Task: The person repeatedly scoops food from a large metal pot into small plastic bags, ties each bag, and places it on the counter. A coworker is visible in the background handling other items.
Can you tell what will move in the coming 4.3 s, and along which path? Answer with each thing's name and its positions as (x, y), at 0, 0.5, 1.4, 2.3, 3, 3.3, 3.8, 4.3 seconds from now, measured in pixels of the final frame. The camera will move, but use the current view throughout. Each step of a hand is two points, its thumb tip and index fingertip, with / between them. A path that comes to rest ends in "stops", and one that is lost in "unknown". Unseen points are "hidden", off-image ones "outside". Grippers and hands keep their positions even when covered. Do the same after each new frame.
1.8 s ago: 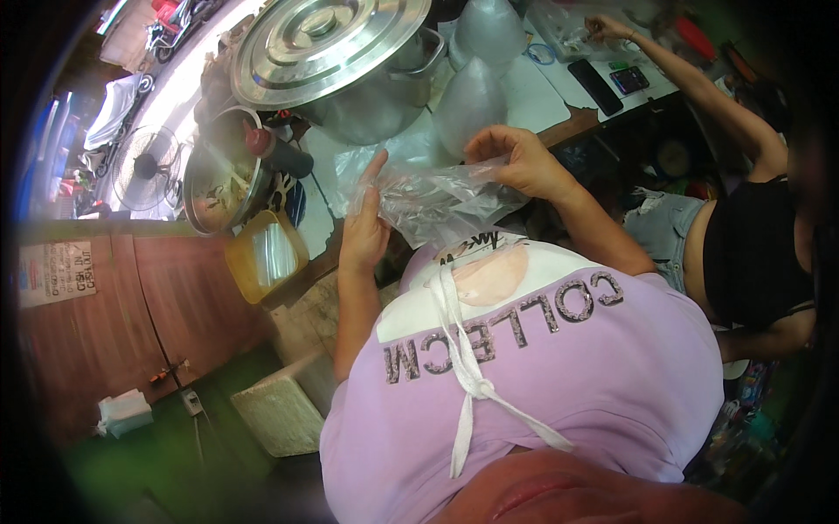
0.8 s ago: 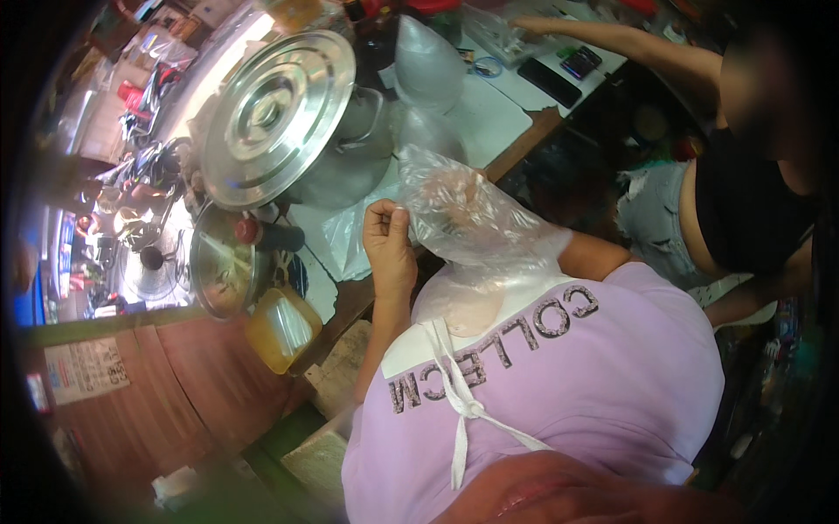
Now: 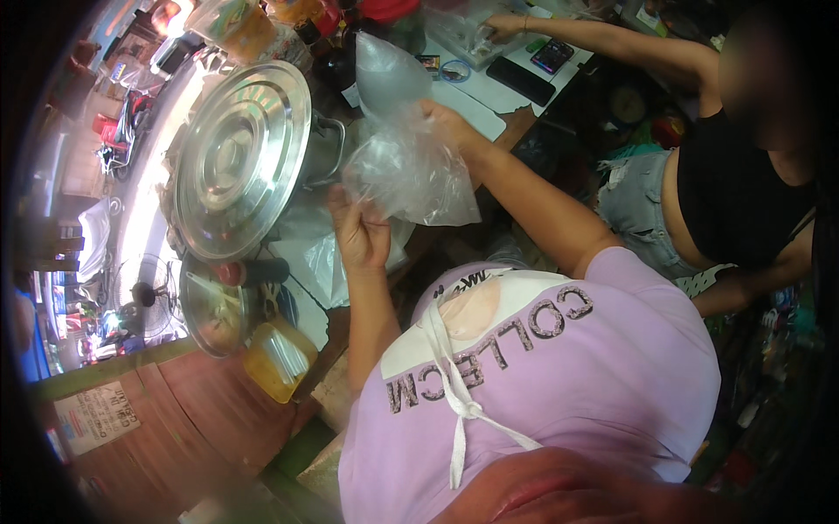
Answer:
stack of flat plastic bags: (321, 262) (321, 262) (345, 261) (354, 271) (355, 259) (357, 257) (344, 243) (352, 244)
left hand: (359, 196)/(338, 182) (383, 192)/(382, 186) (366, 260)/(345, 252) (313, 271)/(306, 270) (372, 291)/(351, 277) (339, 279)/(334, 270) (341, 265)/(334, 265) (358, 288)/(350, 267)
right hand: (408, 133)/(404, 129) (419, 165)/(418, 169) (456, 222)/(454, 215) (407, 285)/(379, 278) (377, 250)/(372, 247) (370, 247)/(363, 243) (375, 249)/(365, 238) (366, 268)/(355, 262)

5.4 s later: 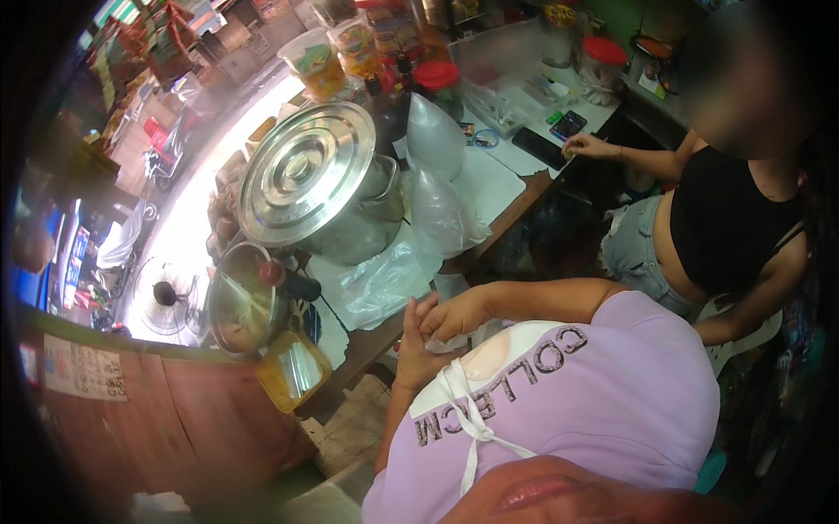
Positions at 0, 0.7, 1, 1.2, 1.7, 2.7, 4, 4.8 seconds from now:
clear plastic bag: (448, 299) (493, 337) (489, 347) (478, 331) (433, 287) (448, 274) (454, 284) (445, 219)
left hand: (453, 340)/(413, 299) (436, 331)/(432, 319) (428, 341)/(434, 326) (412, 330)/(418, 314) (372, 289)/(371, 278) (369, 296)/(371, 284) (400, 273)/(405, 267) (419, 236)/(415, 236)
right hand: (431, 345)/(427, 348) (494, 304)/(491, 300) (515, 303)/(518, 301) (507, 276)/(509, 274) (487, 236)/(477, 238) (498, 236)/(483, 219) (488, 214)/(473, 219) (457, 217)/(455, 220)

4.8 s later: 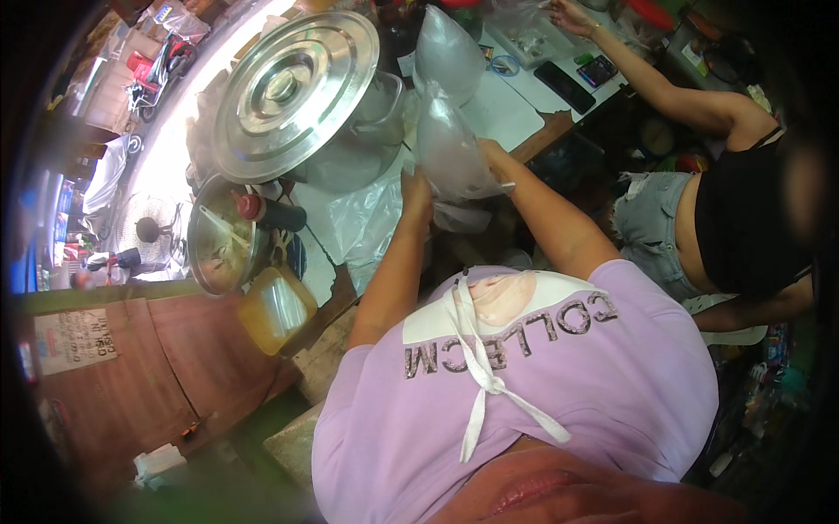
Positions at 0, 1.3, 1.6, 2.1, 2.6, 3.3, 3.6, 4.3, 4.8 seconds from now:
clear plastic bag: hidden (433, 232) (428, 241) (471, 227) (428, 244) (424, 232) (472, 222) (482, 224) (485, 214)
left hand: (419, 163)/(414, 161) (357, 218)/(381, 203) (365, 224)/(383, 214) (395, 253)/(397, 253) (454, 245)/(429, 205) (438, 218)/(428, 213) (437, 194)/(437, 186) (435, 187)/(443, 185) (424, 192)/(427, 189)
right hand: (463, 146)/(461, 149) (502, 216)/(477, 204) (486, 231)/(477, 193) (523, 178)/(519, 176) (434, 238)/(434, 224) (450, 223)/(441, 209) (475, 170)/(466, 155) (489, 185)/(489, 175) (501, 155)/(500, 160)

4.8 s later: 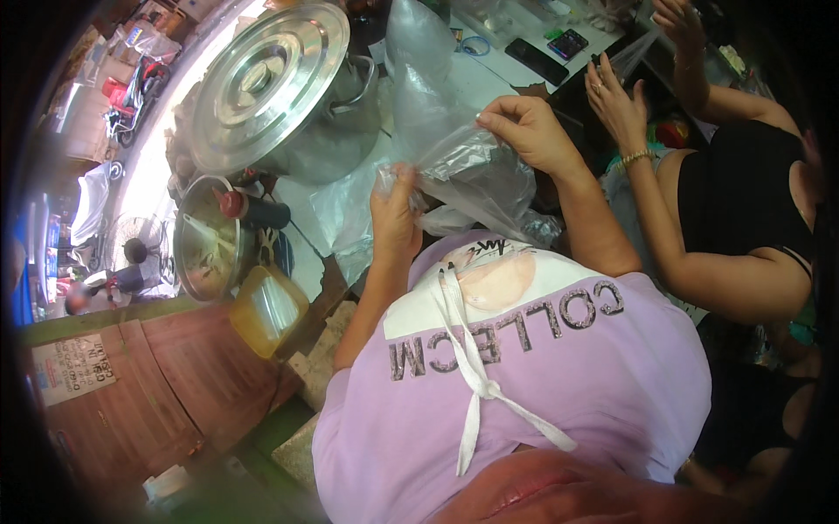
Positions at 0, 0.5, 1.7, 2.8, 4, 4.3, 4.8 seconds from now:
clear plastic bag: (469, 181) (446, 183) (470, 182) (429, 137) (432, 121) stops
clear plastic bag: hidden hidden hidden hidden (440, 215) (426, 203) (414, 209)
left hand: (405, 166)/(408, 164) (430, 185)/(412, 173) (412, 208)/(420, 202) (393, 146)/(399, 140) (372, 182)/(390, 174) (346, 184)/(368, 172) (340, 191)/(362, 179)
right hand: (479, 119)/(478, 126) (459, 145)/(452, 137) (506, 110)/(510, 132) (445, 133)/(439, 129) (478, 173)/(467, 173) (471, 202)/(457, 182) (461, 187)/(459, 180)

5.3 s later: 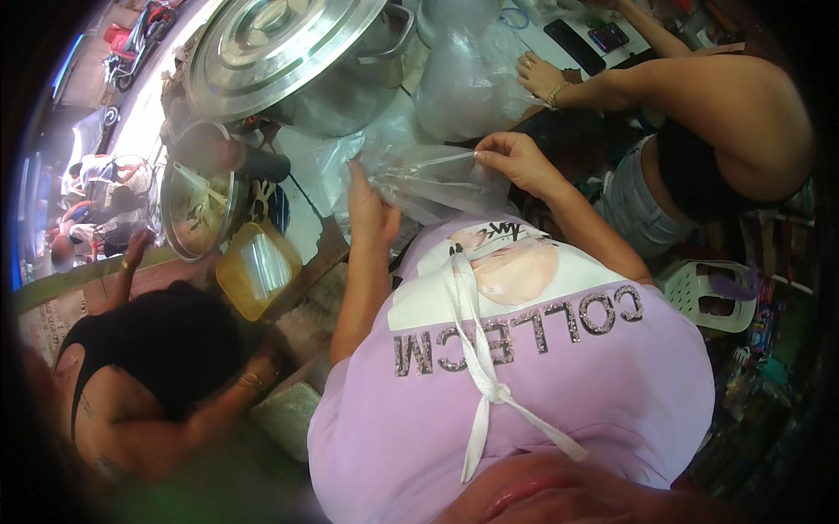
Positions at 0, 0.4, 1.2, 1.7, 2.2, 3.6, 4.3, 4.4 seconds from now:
clear plastic bag: (430, 181) (430, 168) (432, 182) (430, 193) (493, 189) (456, 93) stops
left hand: (352, 158)/(376, 147) (346, 170)/(370, 157) (362, 190)/(352, 177) (364, 203)/(351, 190) (302, 225)/(289, 228) (419, 103)/(436, 102) (418, 111)/(427, 108) (420, 110)/(427, 107)
right hand: (477, 157)/(476, 157) (495, 149)/(479, 150) (494, 153)/(489, 153) (494, 155)/(488, 159) (494, 147)/(493, 141) (468, 89)/(459, 96) (478, 107)/(480, 103) (479, 105)/(480, 101)

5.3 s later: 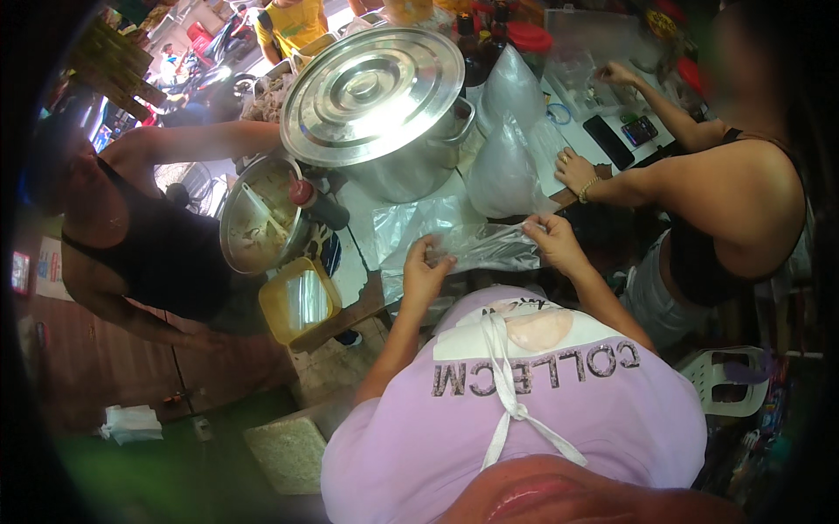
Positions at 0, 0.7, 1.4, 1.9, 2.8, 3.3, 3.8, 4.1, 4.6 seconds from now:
left hand: (456, 257)/(441, 234) (455, 235)/(454, 235) (474, 229)/(468, 222) (500, 255)/(491, 237) (499, 240)/(485, 225) (498, 245)/(486, 217) (495, 247)/(486, 232) (501, 251)/(494, 237) (435, 242)/(443, 230)
right hand: (523, 230)/(523, 232) (527, 238)/(523, 216) (521, 240)/(515, 226) (517, 234)/(510, 222) (514, 236)/(515, 226) (507, 235)/(503, 227) (506, 234)/(503, 224) (505, 230)/(503, 224) (542, 203)/(542, 216)

